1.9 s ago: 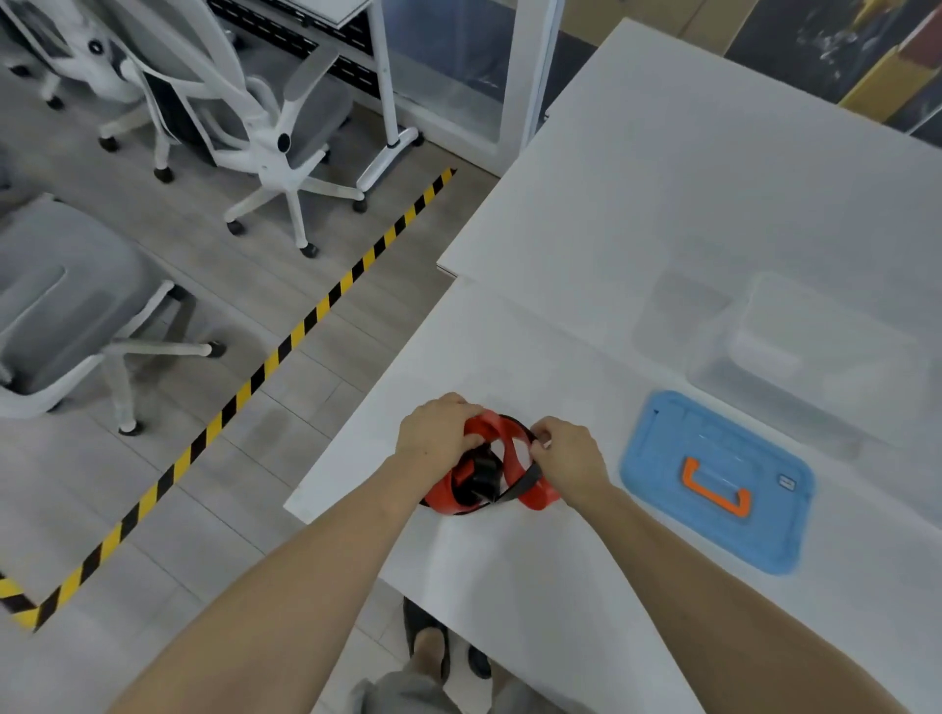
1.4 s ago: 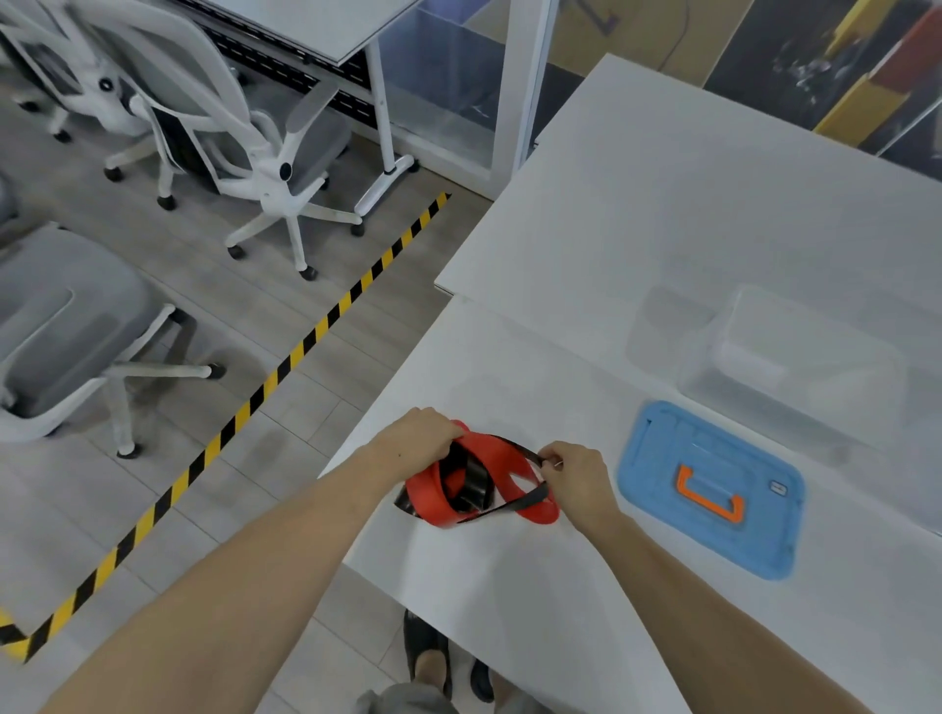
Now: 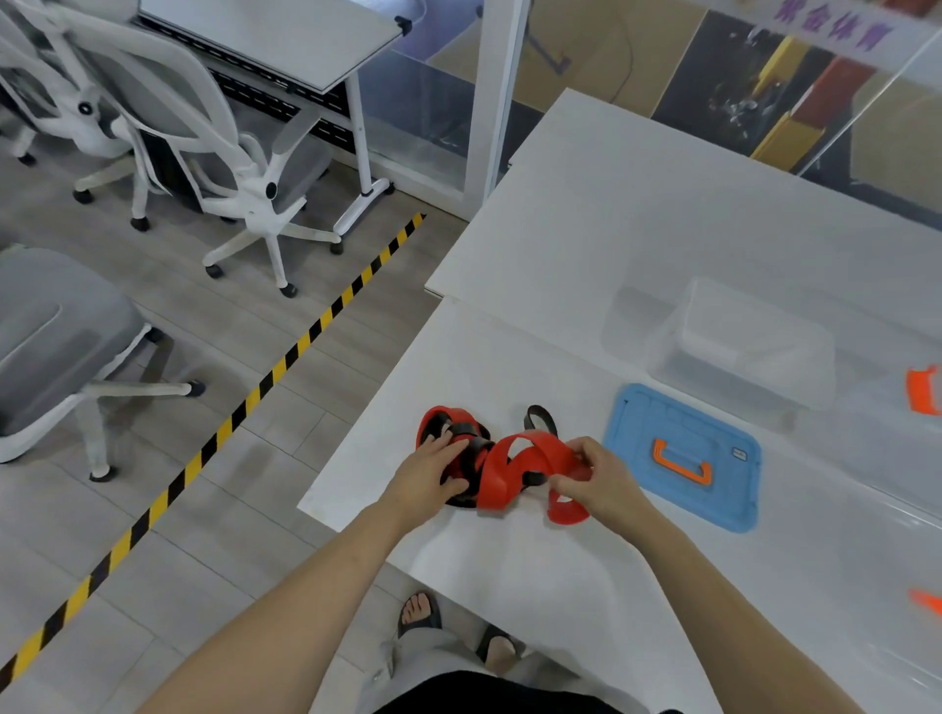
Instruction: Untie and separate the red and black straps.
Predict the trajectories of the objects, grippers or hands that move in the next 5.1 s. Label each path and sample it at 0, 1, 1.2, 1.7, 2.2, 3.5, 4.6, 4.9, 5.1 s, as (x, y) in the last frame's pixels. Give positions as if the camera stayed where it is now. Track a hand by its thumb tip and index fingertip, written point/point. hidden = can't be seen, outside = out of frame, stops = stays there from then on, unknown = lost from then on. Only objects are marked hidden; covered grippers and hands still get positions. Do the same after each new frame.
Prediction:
red strap: (511, 462) (507, 502) (499, 500) (502, 493) (509, 469) (532, 471) (542, 497) (541, 518) (529, 504)
black strap: (474, 459) (497, 457) (491, 459) (489, 456) (485, 465) (485, 457) (496, 445) (486, 451) (483, 449)
left hand: (464, 481)/(463, 439) (448, 487)/(466, 436) (450, 496)/(464, 447) (485, 500)/(460, 457) (450, 483)/(451, 448) (461, 475)/(454, 433) (442, 416)/(446, 443) (429, 435)/(424, 441) (439, 446)/(450, 440)
right hand: (549, 483)/(555, 461) (544, 547)/(550, 523) (507, 545)/(518, 503) (529, 524)/(525, 490) (520, 516)/(522, 490) (537, 503)/(539, 493) (563, 519)/(553, 517) (554, 545)/(542, 529) (514, 542)/(517, 504)

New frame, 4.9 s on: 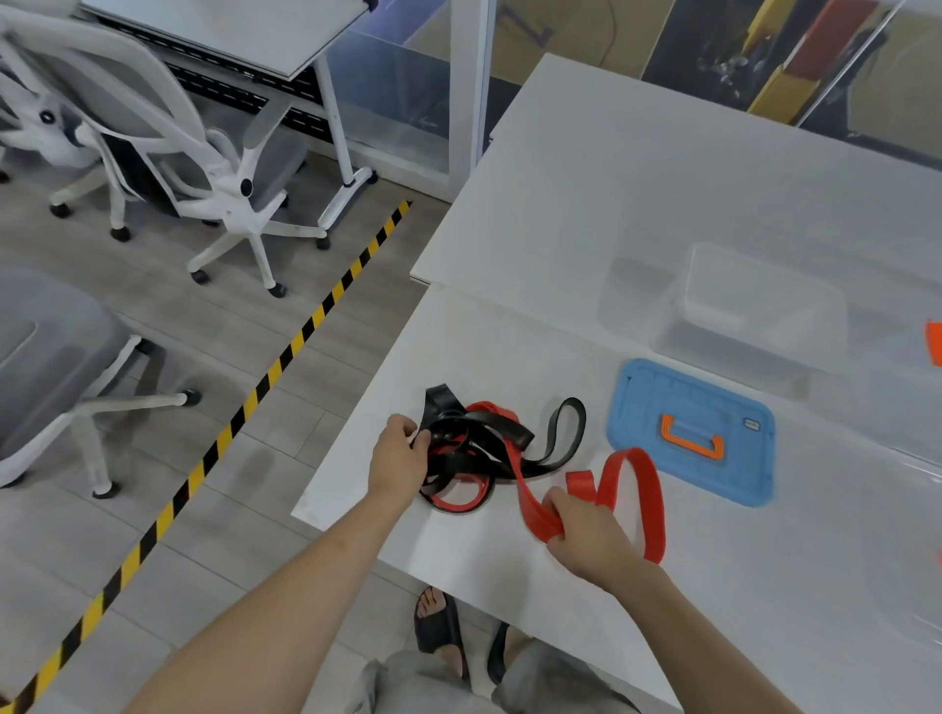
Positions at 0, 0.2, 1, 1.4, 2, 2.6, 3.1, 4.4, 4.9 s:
red strap: (545, 508) (531, 494) (529, 505) (524, 487) (503, 459) (505, 463) (516, 464) (488, 430) (492, 410)
black strap: (483, 442) (480, 440) (461, 440) (467, 425) (465, 450) (476, 474) (481, 470) (473, 435) (455, 428)
left hand: (422, 430)/(417, 436) (432, 441)/(444, 433) (447, 477)/(438, 465) (449, 426)/(439, 411) (427, 458)/(429, 426) (482, 538)/(476, 492) (469, 570)/(483, 525) (440, 430)/(449, 447) (436, 440)/(438, 440)
right hand: (560, 536)/(547, 520) (518, 535)/(519, 495) (496, 431)/(505, 408) (507, 419)/(513, 379) (520, 482)/(517, 444) (509, 458)/(524, 432) (532, 456)/(540, 437) (489, 457)/(500, 438) (466, 408)/(505, 416)

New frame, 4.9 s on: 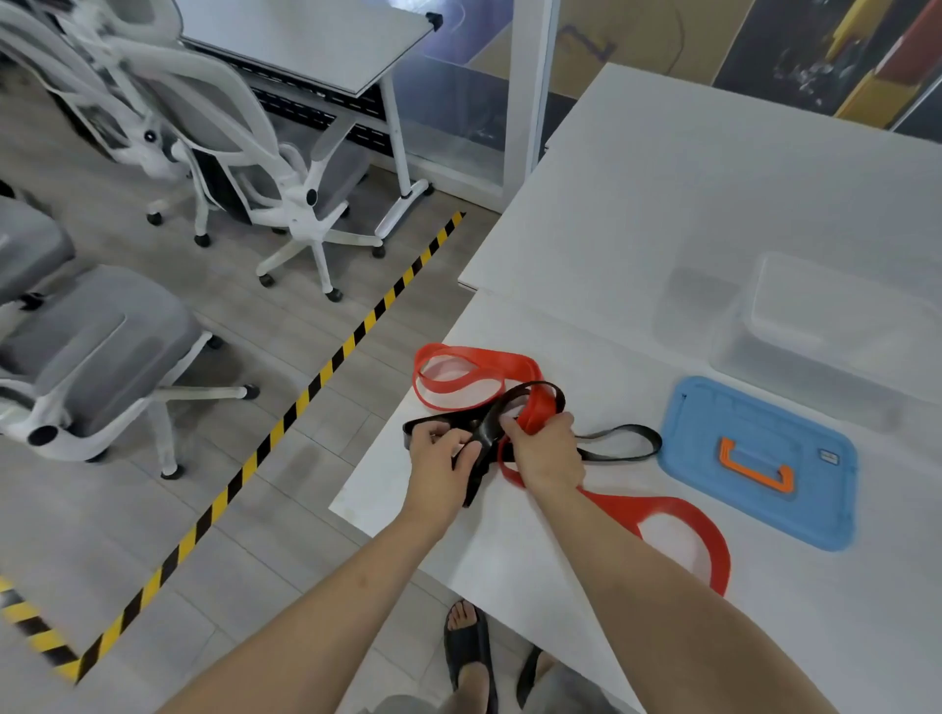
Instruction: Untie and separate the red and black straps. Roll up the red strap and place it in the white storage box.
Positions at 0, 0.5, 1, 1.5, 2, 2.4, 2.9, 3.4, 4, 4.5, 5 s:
red strap: (533, 420) (560, 477) (559, 473) (540, 508) (547, 522) (580, 472) (679, 504) (724, 575) (716, 598) (717, 609) (715, 599)
black strap: (493, 434) (511, 442) (505, 442) (495, 438) (490, 437) (503, 450) (508, 441) (500, 445) (496, 454) stops
left hand: (473, 445)/(476, 445) (453, 410)/(452, 432) (465, 431)/(463, 454) (470, 430)/(470, 449) (460, 426)/(463, 446) (453, 398)/(452, 424) (486, 444)/(483, 446) (542, 488)/(538, 462) (662, 589)/(673, 550) (649, 596)/(668, 563) (671, 607)/(660, 546)
right hand: (506, 415)/(546, 426) (583, 505)/(566, 480) (549, 493)/(588, 457) (526, 458)/(531, 466) (514, 471)/(520, 453) (591, 476)/(581, 464) (709, 479)/(719, 448) (798, 621)/(768, 573) (823, 706)/(811, 697) (783, 657)/(766, 608) (777, 618)/(765, 584)

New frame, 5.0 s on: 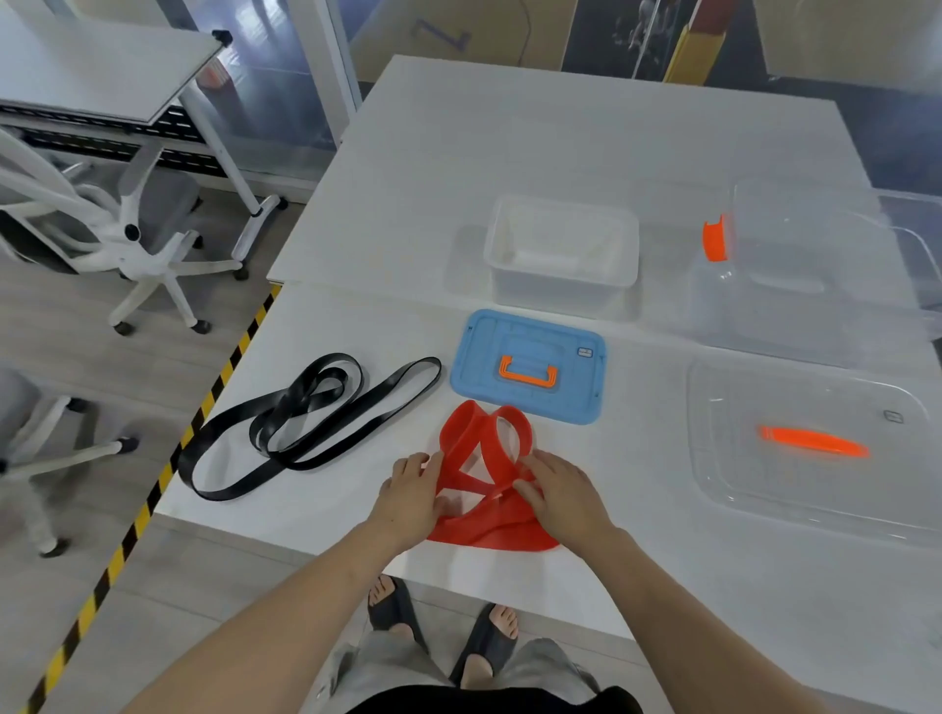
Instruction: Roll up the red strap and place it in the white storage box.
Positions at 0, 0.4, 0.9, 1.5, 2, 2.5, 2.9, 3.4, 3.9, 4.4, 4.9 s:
red strap: (487, 481) (484, 491) (479, 512) (475, 489) stops
black strap: (305, 420) (305, 420) (305, 420) (310, 415) (297, 413) (295, 412) (280, 433) (296, 436) (259, 435) (363, 418) (730, 689)
left hand: (443, 496)/(438, 453) (431, 483)/(431, 453) (406, 482)/(411, 447) (243, 444)/(233, 415) (204, 445)/(214, 420) (234, 444)/(217, 412) (190, 469)/(230, 427) (202, 485)/(240, 442) (168, 456)/(193, 418) (260, 406)/(263, 354) (690, 713)/(675, 615)
right hand: (519, 478)/(522, 458) (509, 471)/(510, 449) (472, 457)/(472, 438) (350, 442)/(331, 387) (306, 430)/(305, 429) (285, 456)/(273, 441) (273, 464)/(255, 388) (303, 450)/(271, 385) (270, 405)/(280, 411) (352, 417)/(356, 397) outside

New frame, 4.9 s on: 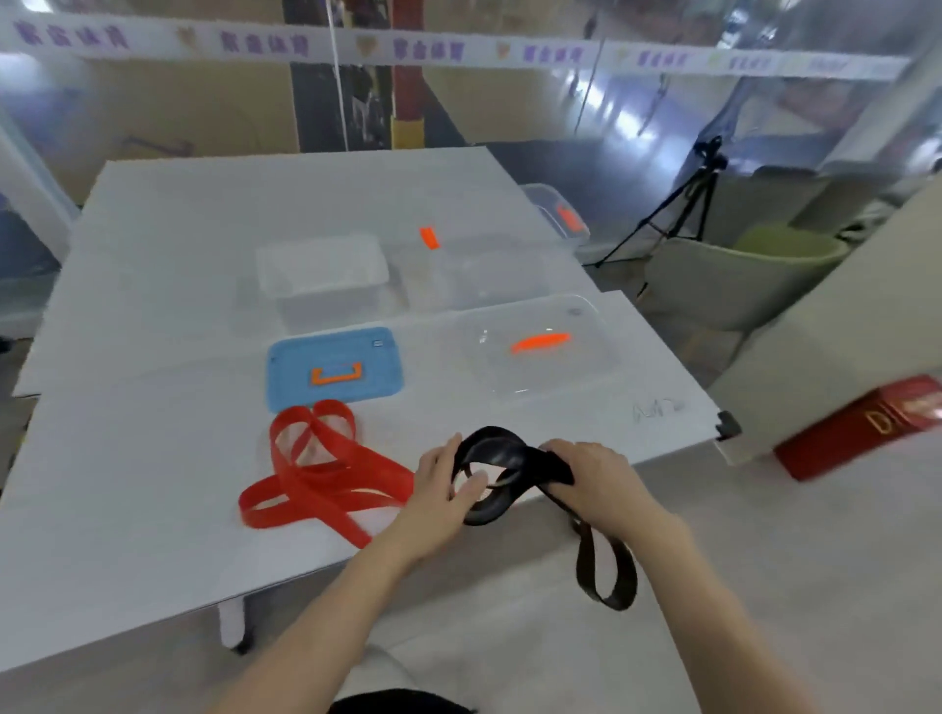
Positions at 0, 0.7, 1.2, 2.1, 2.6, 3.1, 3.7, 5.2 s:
red strap: (324, 474) (324, 474) (324, 474) (324, 474) (324, 474) (340, 483) (343, 490) (319, 458)
black strap: (523, 478) (598, 422) (581, 427) (579, 425) (603, 410) stops
left hand: (478, 474)/(459, 435) (576, 393)/(573, 399) (560, 418)/(567, 422) (579, 412)/(557, 396) (509, 443)/(489, 422) (378, 544)/(360, 523) (350, 541)/(358, 506) (279, 373)/(273, 350)
right hand: (539, 474)/(539, 459) (626, 400)/(628, 398) (615, 401)/(596, 391) (607, 400)/(589, 376) (555, 411)/(539, 396) (433, 490)/(423, 477) (415, 495)/(403, 483) (316, 319)/(341, 313)

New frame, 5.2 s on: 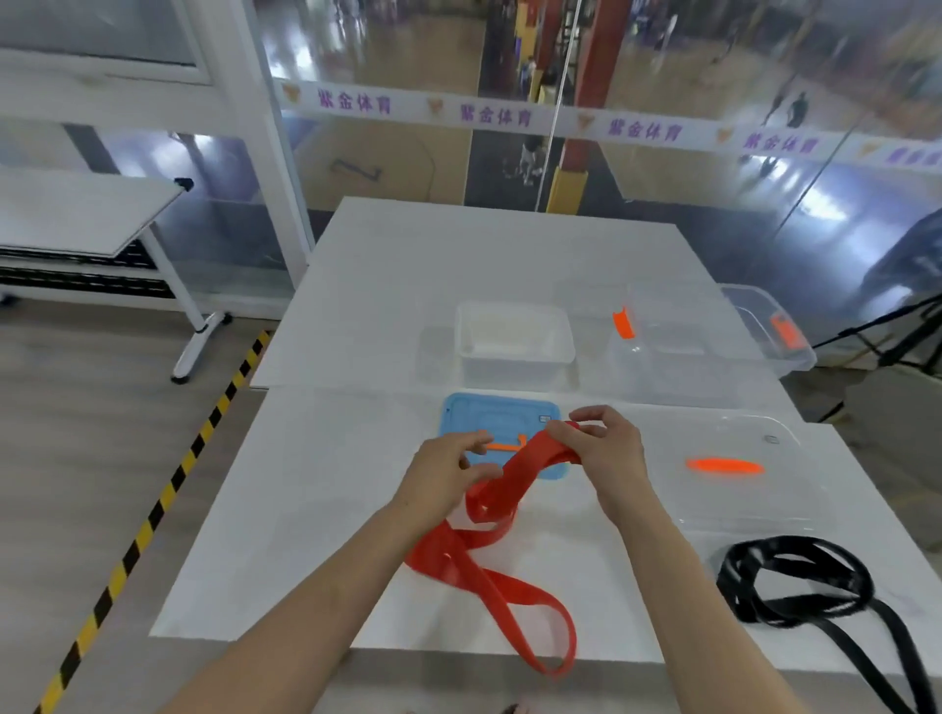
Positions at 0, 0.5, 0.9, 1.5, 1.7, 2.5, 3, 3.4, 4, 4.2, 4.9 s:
red strap: (486, 537) (494, 505) (488, 479) (499, 431) (497, 434) (503, 431) (493, 417) (495, 394) (504, 373) (514, 372) (504, 384)
left hand: (500, 468)/(495, 438) (524, 424)/(521, 386) (524, 391)/(516, 382) (506, 331)/(495, 322) (466, 302)/(427, 262) (520, 352)/(503, 335) (504, 310)/(496, 274) (492, 276)/(485, 243) (475, 284)/(471, 254) (489, 287)/(474, 245) (507, 286)/(509, 267)
right hand: (548, 425)/(569, 421) (519, 368)/(537, 363) (565, 352)/(563, 355) (524, 364)/(535, 344) (527, 339)/(536, 317) (520, 333)/(524, 320) (515, 356)/(529, 334) (517, 344)/(529, 321) (534, 279)/(538, 256) (525, 293)/(529, 267) (527, 327)/(528, 289)

